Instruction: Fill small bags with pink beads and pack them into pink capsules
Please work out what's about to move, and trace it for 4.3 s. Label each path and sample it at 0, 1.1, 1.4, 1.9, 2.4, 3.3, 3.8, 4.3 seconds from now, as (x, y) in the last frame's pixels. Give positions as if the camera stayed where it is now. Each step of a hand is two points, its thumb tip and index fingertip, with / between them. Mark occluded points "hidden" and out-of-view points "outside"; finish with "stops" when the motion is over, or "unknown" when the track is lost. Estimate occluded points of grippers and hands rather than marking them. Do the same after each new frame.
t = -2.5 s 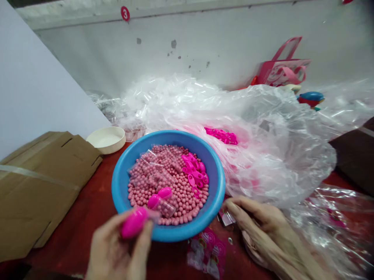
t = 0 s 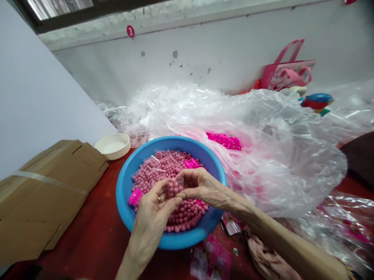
clear container of pink beads: (175, 187) (174, 194) (172, 194) (174, 194) (174, 196) (178, 198) (177, 202) (177, 205)
pink capsule lid: hidden hidden hidden hidden (189, 181) (188, 176) (183, 188) (183, 193)
left hand: (180, 193)/(175, 180) (183, 195)/(177, 189) (178, 194)/(170, 187) (177, 194)/(171, 188) (178, 197)/(173, 190) (181, 198)/(177, 191) (183, 202)/(180, 191) (183, 204)/(183, 191)
right hand: (174, 196)/(177, 189) (189, 190)/(175, 190) (197, 180)/(202, 186) (199, 188)/(194, 189) (188, 184)/(188, 184) (184, 184)/(185, 185) (192, 193)/(174, 181) (199, 202)/(179, 191)

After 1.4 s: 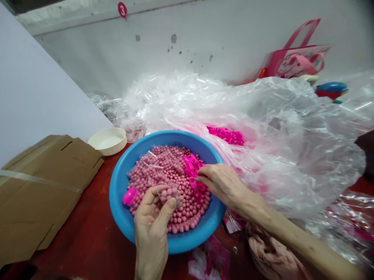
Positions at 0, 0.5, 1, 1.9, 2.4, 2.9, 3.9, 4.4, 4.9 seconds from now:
clear container of pink beads: (169, 195) (170, 195) (171, 198) (175, 199) (174, 205) (174, 208) (180, 209) (181, 220) (183, 208)
pink capsule lid: hidden hidden (188, 179) (186, 176) (181, 189) (180, 195) (185, 198) (187, 209) (188, 197)
left hand: (176, 195)/(167, 188) (175, 195)/(168, 188) (175, 199)/(169, 191) (179, 200)/(175, 191) (181, 204)/(178, 191) (181, 207)/(180, 192) (184, 206)/(180, 186) (191, 215)/(192, 206) (194, 208)/(197, 213)
right hand: (197, 178)/(202, 184) (198, 185)/(193, 187) (187, 182)/(186, 182) (182, 186)/(183, 186) (191, 195)/(171, 182) (199, 205)/(177, 192) unknown

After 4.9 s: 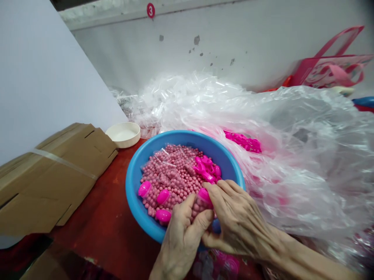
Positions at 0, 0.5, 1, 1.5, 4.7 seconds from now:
clear container of pink beads: (199, 208) (203, 217) (200, 210) (201, 214) hidden
pink capsule lid: (205, 198) (206, 207) (204, 198) (206, 203) outside
left hand: (211, 210)/(213, 215) (217, 220)/(218, 230) (208, 203)/(208, 213) (213, 211)/(214, 199) outside

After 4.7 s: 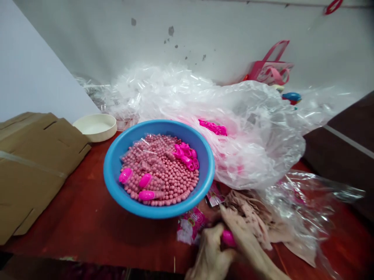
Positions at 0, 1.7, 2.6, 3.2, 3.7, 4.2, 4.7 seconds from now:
pink capsule lid: (228, 238) (229, 255) (162, 196) (162, 191) hidden hidden hidden
clear container of pink beads: hidden hidden hidden (169, 167) (177, 167) (186, 175) (181, 179)
left hand: (249, 244)/(241, 236) (242, 251)/(247, 244) (161, 192)/(167, 184) (162, 188)/(167, 192) (184, 171)/(180, 162) (187, 181)/(186, 169) (183, 183)/(184, 173)
right hand: (223, 213)/(213, 225) (224, 228)/(215, 232) (166, 181)/(172, 186) (160, 167)/(164, 167) (177, 177)/(178, 177) (188, 183)/(181, 171) (188, 175)/(192, 176)

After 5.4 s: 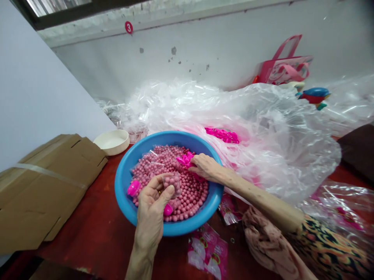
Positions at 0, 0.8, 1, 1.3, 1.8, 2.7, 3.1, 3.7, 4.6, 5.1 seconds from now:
clear container of pink beads: (171, 183) (177, 189) (177, 192) (177, 192) (175, 196) (177, 195) (175, 196) (174, 196) (184, 214) (195, 232)
pink capsule lid: (186, 160) (181, 168) (181, 167) (173, 174) (177, 180) (176, 177) (173, 177) (169, 178) (202, 205) (218, 226)
left hand: (175, 184)/(172, 177) (181, 188)/(181, 181) (181, 190)/(181, 180) (180, 191)/(178, 181) (180, 193)/(179, 183) (183, 193)/(180, 182) (180, 191)/(177, 183) (181, 192)/(176, 184) (199, 217)/(195, 197) (206, 227)/(202, 215)
right hand: (187, 170)/(188, 166) (184, 172)/(186, 181) (182, 170)/(187, 182) (178, 174)/(187, 187) (184, 180)/(190, 190) (179, 207)/(182, 193) (177, 205)/(178, 195) (180, 202)/(174, 190) unknown

